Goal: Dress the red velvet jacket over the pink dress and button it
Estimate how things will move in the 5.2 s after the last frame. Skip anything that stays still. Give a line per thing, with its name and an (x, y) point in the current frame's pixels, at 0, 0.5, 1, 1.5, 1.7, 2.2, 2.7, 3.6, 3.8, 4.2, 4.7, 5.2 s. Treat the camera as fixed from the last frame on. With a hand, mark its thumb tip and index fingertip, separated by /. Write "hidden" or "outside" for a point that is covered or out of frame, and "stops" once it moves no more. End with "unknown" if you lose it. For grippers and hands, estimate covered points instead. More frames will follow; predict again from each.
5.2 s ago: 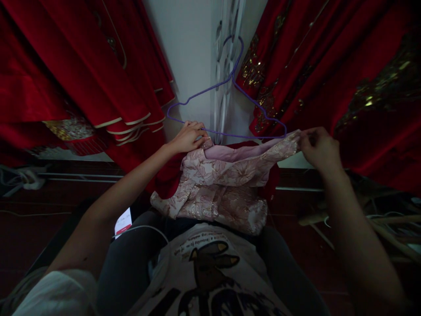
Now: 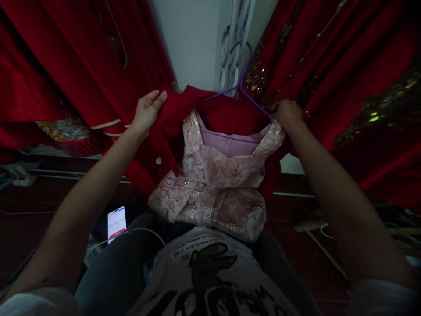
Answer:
red velvet jacket: (220, 114) (227, 119) (233, 126) (229, 133) (229, 134) (230, 134) (231, 134) (231, 135) (230, 135) (229, 140) stops
left hand: (168, 93)/(166, 99) (162, 98)/(161, 103) (220, 134)/(214, 141) (218, 149)/(210, 152) (218, 150)/(209, 146) (219, 138)/(222, 137) (227, 143)/(224, 137) (228, 143)/(229, 140) (226, 143)/(229, 138) (188, 140)/(188, 137) (195, 156)/(193, 148) (195, 153)/(194, 151)

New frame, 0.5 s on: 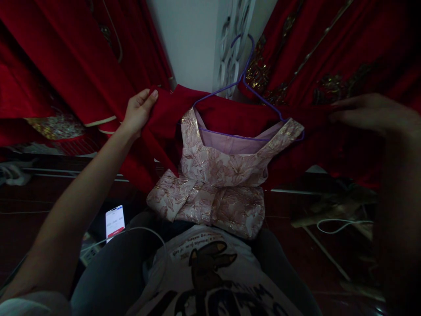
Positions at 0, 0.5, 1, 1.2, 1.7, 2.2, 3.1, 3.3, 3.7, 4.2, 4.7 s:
red velvet jacket: (227, 116) (233, 123) (229, 131) (229, 132) (230, 132) (230, 132) (230, 133) (230, 132) (229, 138) stops
left hand: (159, 94)/(159, 99) (219, 132)/(213, 139) (218, 148)/(210, 150) (218, 149)/(208, 144) (219, 136)/(222, 135) (227, 141)/(224, 135) (227, 141)/(229, 138) (226, 141)/(229, 136) (186, 138)/(187, 135) (194, 155)/(192, 146) (194, 151)/(192, 149)

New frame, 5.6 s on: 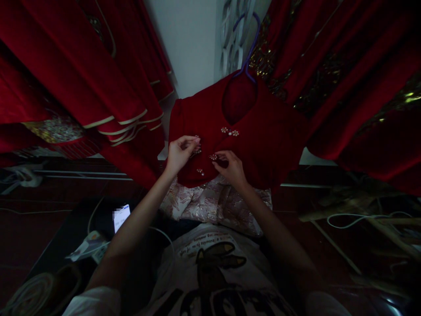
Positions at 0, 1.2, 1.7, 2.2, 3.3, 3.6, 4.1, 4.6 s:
left hand: (199, 140)/(199, 140) (201, 148)/(201, 143) (197, 149)/(194, 139) (221, 170)/(220, 158) (234, 193)/(230, 187) (226, 184)/(217, 170) (206, 178)/(211, 164) (202, 180)/(203, 169)
right hand: (216, 161)/(215, 155) (207, 144)/(208, 142) (217, 147)/(212, 143) (237, 165)/(235, 157) (250, 157)/(247, 155) (222, 181)/(224, 172) (221, 176)/(221, 172) (226, 168)/(224, 167)

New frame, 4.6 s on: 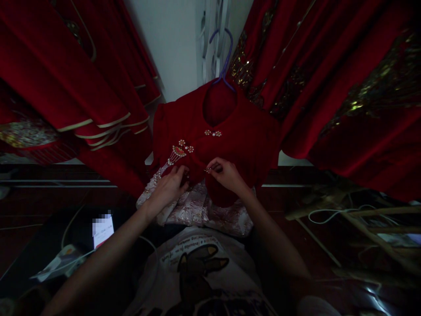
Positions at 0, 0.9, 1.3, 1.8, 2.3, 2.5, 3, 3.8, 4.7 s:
left hand: (187, 182)/(188, 172) (191, 179)/(187, 178) (193, 182)/(193, 178) (189, 179)/(191, 177) (189, 178)/(189, 177) (182, 171)/(182, 164) (190, 181)/(191, 177) (189, 178)/(190, 179) (188, 148)/(188, 147)
right hand: (209, 170)/(208, 169) (204, 175)/(200, 175) (201, 175)/(195, 177) (195, 177)/(194, 176) (196, 177)/(194, 177) (201, 172)/(199, 171) (201, 177)/(200, 173) (192, 178)/(194, 177) (199, 183)/(200, 180)

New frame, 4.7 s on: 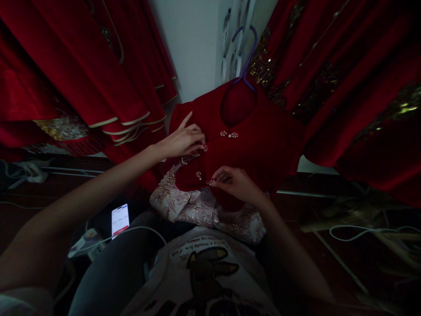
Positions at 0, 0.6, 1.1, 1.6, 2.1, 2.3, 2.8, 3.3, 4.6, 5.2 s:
pink brocade dress: (205, 212) (205, 212) (205, 212) (205, 212) (205, 212) (205, 212) (218, 184) stops
red velvet jacket: (232, 144) (233, 144) (233, 147) (229, 112) (236, 105) (234, 111) (169, 159) stops
purple plastic hanger: (243, 76) (243, 76) (243, 76) (243, 76) (243, 76) (243, 76) (243, 76) (243, 76) (243, 76) (242, 92)
left hand: (203, 148)/(203, 148) (232, 139)/(232, 135) (222, 133)/(224, 132) (196, 127)/(195, 132) (191, 111)/(188, 114) (182, 112)/(179, 114) (190, 110)/(189, 117) (175, 134)/(170, 136) (219, 145)/(214, 148) (188, 121)/(191, 124)
right hand: (212, 184)/(213, 182) (226, 200)/(225, 196) (243, 171)/(239, 165) (244, 142)/(271, 126) (279, 113)/(294, 111) (287, 114)/(299, 121) (296, 122)/(294, 119) (305, 141)/(298, 141) (308, 127)/(302, 126) (289, 109)/(286, 106)

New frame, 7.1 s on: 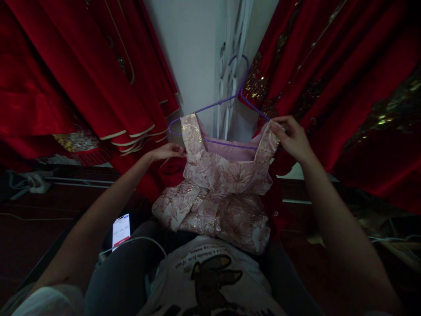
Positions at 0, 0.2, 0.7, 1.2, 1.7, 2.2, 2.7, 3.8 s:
red velvet jacket: (171, 171) (171, 171) (171, 171) (170, 167) (184, 150) (206, 121) (211, 120) (231, 122)
left hand: (185, 158)/(185, 155) (186, 165)/(190, 161) (181, 137)/(181, 136) (183, 155)/(183, 154) unknown
right hand: (271, 126)/(272, 123) (273, 127)/(272, 122) (274, 123)/(274, 121) (276, 123)/(274, 120) (274, 124)/(272, 123) (256, 118)/(256, 130) (236, 125)/(245, 120) unknown

